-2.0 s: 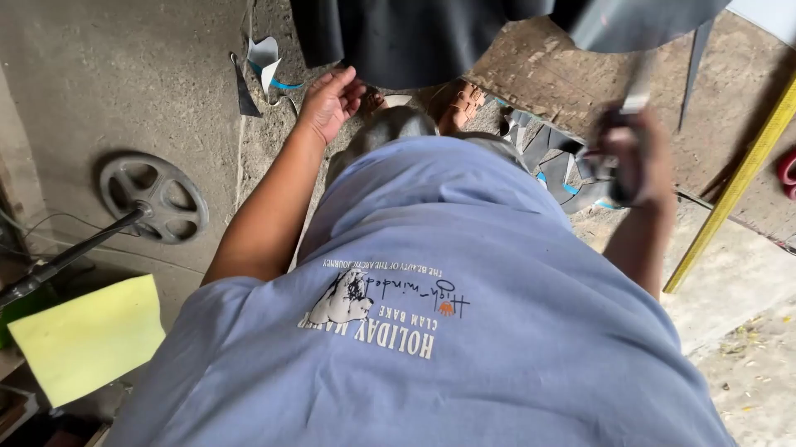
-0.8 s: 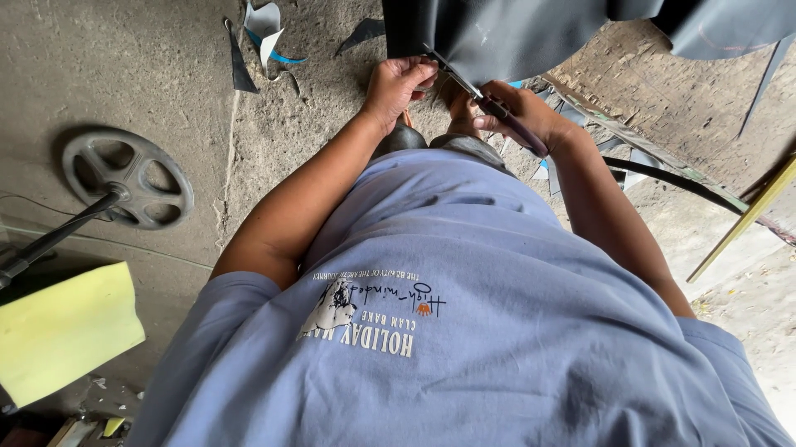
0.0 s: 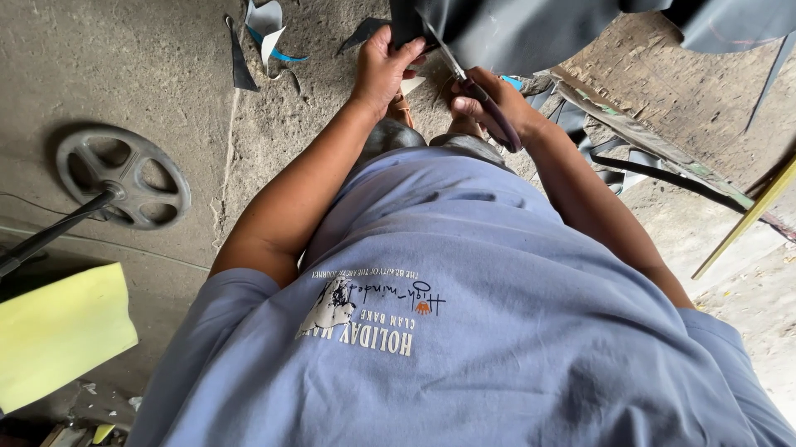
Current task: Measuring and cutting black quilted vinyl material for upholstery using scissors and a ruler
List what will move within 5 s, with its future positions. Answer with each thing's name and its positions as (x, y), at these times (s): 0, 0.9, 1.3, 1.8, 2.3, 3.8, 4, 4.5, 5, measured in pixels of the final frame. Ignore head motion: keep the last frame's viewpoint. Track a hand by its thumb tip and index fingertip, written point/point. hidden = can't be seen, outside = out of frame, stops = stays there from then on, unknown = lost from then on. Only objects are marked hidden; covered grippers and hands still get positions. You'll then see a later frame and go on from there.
scissors with maroon handles: (473, 89) (462, 77) (461, 78) (442, 58) (422, 17) outside outside outside outside
black quilted vinyl seat cover: (535, 25) (509, 33) (512, 27) (523, 28) (535, 10) outside outside outside outside
left hand: (422, 40)/(415, 37) (416, 35)/(412, 28) (412, 18)/(412, 21) (410, 32)/(408, 36) (401, 38)/(402, 38) (263, 54)/(250, 60) outside outside outside
right hand: (454, 105)/(456, 91) (444, 95)/(447, 70) (441, 83)/(454, 88) (416, 50)/(429, 61) outside/(410, 21) outside outside outside outside

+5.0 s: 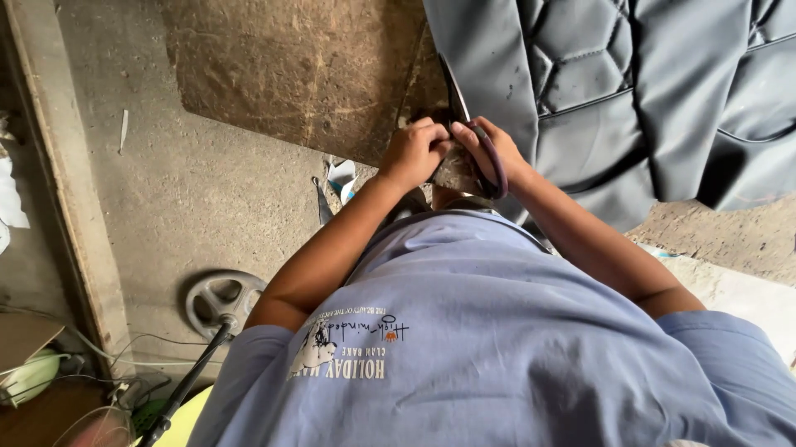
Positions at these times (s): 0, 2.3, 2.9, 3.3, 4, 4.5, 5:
scissors with maroon handles: (473, 134) (624, 129) (570, 281) (578, 290) (568, 293) (558, 308) (585, 292)
black quilted vinyl seat cover: (622, 99) (543, 111) (554, 59) (573, 89) (585, 141) (591, 142) (535, 84)
left hand: (448, 143)/(445, 144) (378, 35)/(376, 8) (506, 192)/(537, 215) (560, 247)/(570, 255) (521, 246)/(542, 256) (508, 253)/(528, 259) outside
right hand: (454, 122)/(461, 133) (662, 106)/(656, 117) (577, 257)/(593, 275) (593, 270)/(601, 279) (567, 280)/(574, 280) (561, 295)/(557, 297) (607, 279)/(600, 284)

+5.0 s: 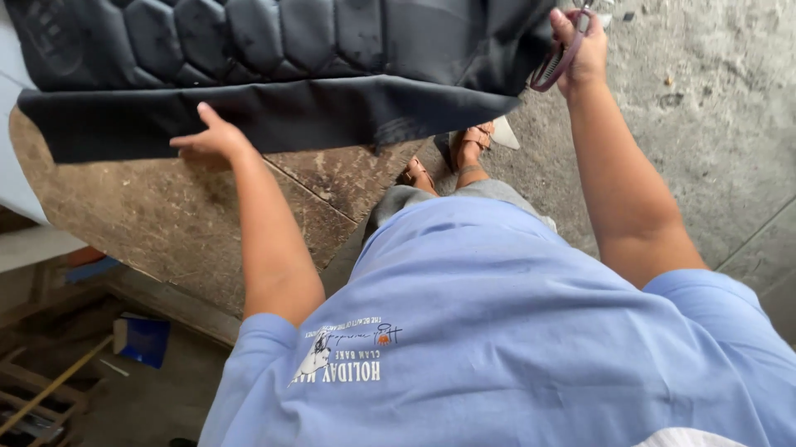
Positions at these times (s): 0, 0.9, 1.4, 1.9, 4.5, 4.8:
scissors with maroon handles: (567, 42) (443, 127) (433, 143) (484, 156) (554, 64) (492, 158)
black quilted vinyl seat cover: (286, 62) (310, 107) (323, 133) (394, 140) (422, 98) (415, 105)
right hand: (556, 9)/(569, 16) (422, 138)/(436, 117) (424, 160)/(423, 141) (481, 180)/(479, 163) (533, 68)/(517, 53) (487, 181)/(485, 163)

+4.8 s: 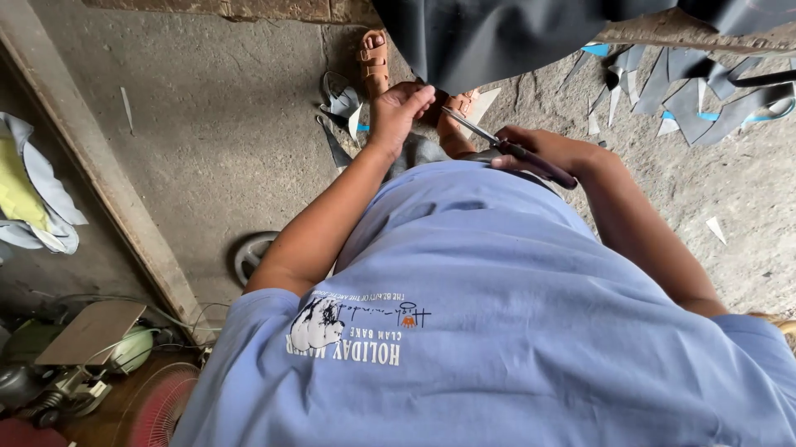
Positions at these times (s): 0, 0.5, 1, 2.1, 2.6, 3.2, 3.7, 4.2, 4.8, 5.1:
scissors with maroon handles: (512, 150) (482, 125) (479, 125) (465, 122) (450, 109) (433, 93) (417, 83) (620, 102) (618, 128) (627, 119)
black quilted vinyl seat cover: (516, 27) (513, 34) (512, 35) (514, 29) (512, 30) (511, 24) (511, 18) (498, 17) outside outside
left hand: (431, 91)/(430, 94) (440, 96)/(437, 96) (435, 87)/(435, 97) (423, 90)/(421, 95) (421, 96)/(419, 96) (418, 107)/(414, 110) (428, 144)/(425, 143) (419, 4)/(394, 19) outside outside
right hand: (494, 164)/(496, 146) (468, 145)/(469, 127) (459, 138)/(468, 129) (450, 134)/(460, 127) (425, 114)/(441, 107) (407, 92)/(425, 96) (388, 72)/(408, 78) (606, 86)/(611, 84) (622, 110)/(619, 110) (638, 107)/(619, 110)

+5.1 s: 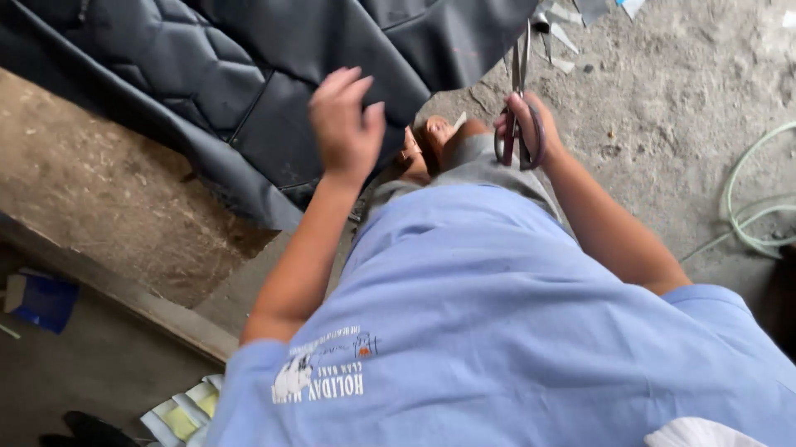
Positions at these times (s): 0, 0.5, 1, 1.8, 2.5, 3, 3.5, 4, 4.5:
scissors with maroon handles: (519, 106) (540, 63) (563, 0) outside outside outside outside outside outside
black quilted vinyl seat cover: (274, 75) (272, 25) outside (303, 25) (295, 27) (298, 30) (308, 29) (305, 26) (300, 27)
left hand: (366, 98)/(353, 80) (506, 21)/outside (488, 51)/(516, 25) (482, 51)/(512, 32) (476, 55)/(509, 35) stops
right hand: (514, 96)/(509, 103) (536, 45)/(521, 56) outside/(544, 14) outside outside outside outside outside outside

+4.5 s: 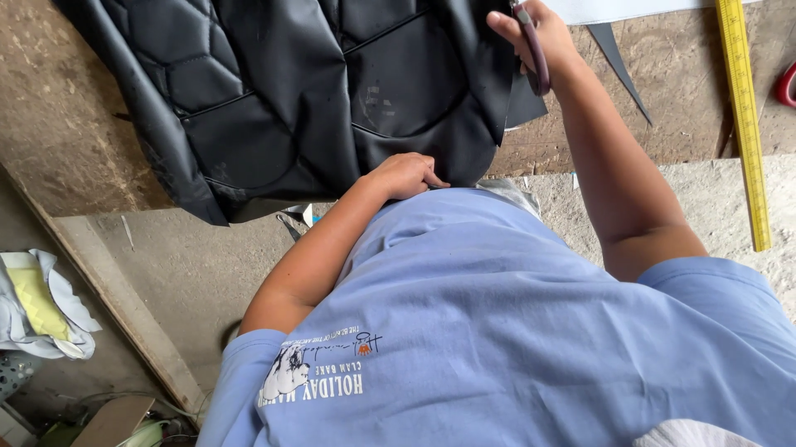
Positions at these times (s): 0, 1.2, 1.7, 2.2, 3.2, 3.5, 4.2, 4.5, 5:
scissors with maroon handles: (530, 37) (514, 36) (499, 138) (466, 223) (478, 231) (481, 219) (473, 213) (469, 223) (460, 194)
black quilted vinyl seat cover: (298, 81) (305, 88) (289, 147) (269, 187) (255, 137) (249, 121) (252, 137) stops
left hand: (426, 182)/(451, 188) (217, 193)/(212, 220) (175, 251)/(183, 260) (143, 260)/(147, 265) (444, 189)/(447, 183) (458, 187)/(439, 161) (444, 188)/(442, 186) (447, 192)/(447, 188) (443, 204)/(447, 196)
right hand: (490, 19)/(517, 29) (487, 51)/(511, 26) (474, 152)/(491, 131) (445, 229)/(464, 215) (462, 231)/(466, 220) (465, 214)/(471, 219) (452, 209)/(460, 203) (447, 223)/(464, 216) (443, 189)/(450, 187)

